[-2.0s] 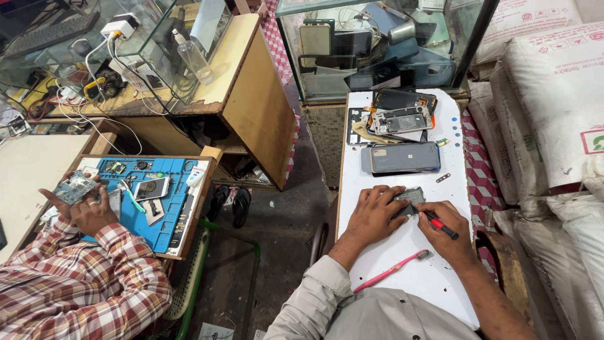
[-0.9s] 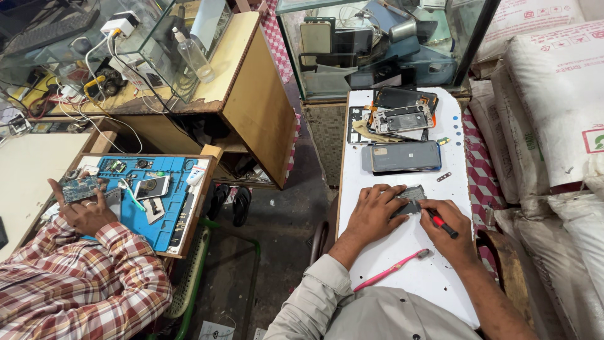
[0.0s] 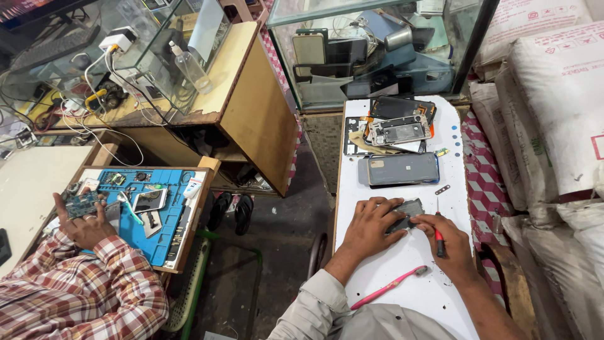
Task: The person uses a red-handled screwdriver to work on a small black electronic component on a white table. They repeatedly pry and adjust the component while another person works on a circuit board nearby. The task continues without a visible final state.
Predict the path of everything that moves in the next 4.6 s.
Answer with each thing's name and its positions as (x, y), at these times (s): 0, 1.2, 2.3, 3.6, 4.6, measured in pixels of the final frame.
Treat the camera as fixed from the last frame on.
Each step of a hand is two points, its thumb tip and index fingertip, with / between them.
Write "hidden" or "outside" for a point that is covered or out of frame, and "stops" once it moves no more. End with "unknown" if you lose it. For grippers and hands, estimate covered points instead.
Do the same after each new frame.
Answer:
left hand: (403, 236)/(402, 216) (404, 235)/(402, 216) (404, 235)/(402, 217) (405, 236)/(403, 217) (405, 222)/(403, 216)
right hand: (420, 226)/(417, 217) (418, 225)/(416, 220) (419, 224)/(417, 218) (433, 224)/(428, 217) (424, 228)/(425, 216)

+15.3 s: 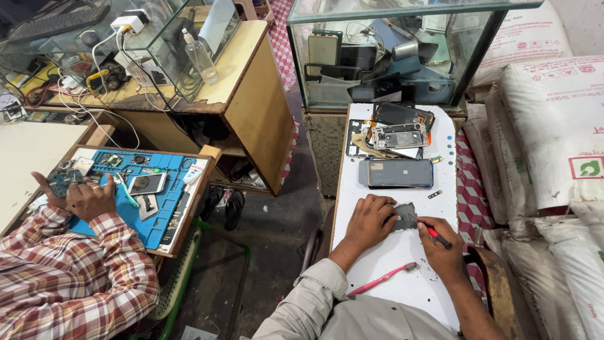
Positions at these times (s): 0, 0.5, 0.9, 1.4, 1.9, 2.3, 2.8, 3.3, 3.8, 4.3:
red-handled screwdriver: (433, 233) (433, 232) (433, 233) (433, 232) (432, 233) (433, 233) (433, 234) (427, 240) (422, 243) (418, 248)
left hand: (396, 218)/(393, 214) (393, 225)/(395, 214) (396, 235)/(395, 216) (396, 235)/(394, 216) (397, 236)/(395, 217) (396, 236)/(395, 218) (397, 235)/(394, 214) (397, 236)/(392, 222) (397, 238)/(391, 228) (396, 239)/(391, 230)
right hand: (419, 225)/(419, 219) (420, 224)/(420, 218) (419, 225)/(419, 218) (419, 225)/(419, 219) (418, 225)/(417, 219) (419, 226)/(418, 219) (419, 225)/(419, 218) (414, 230)/(413, 224) (411, 233)/(411, 225) (407, 238)/(406, 231)

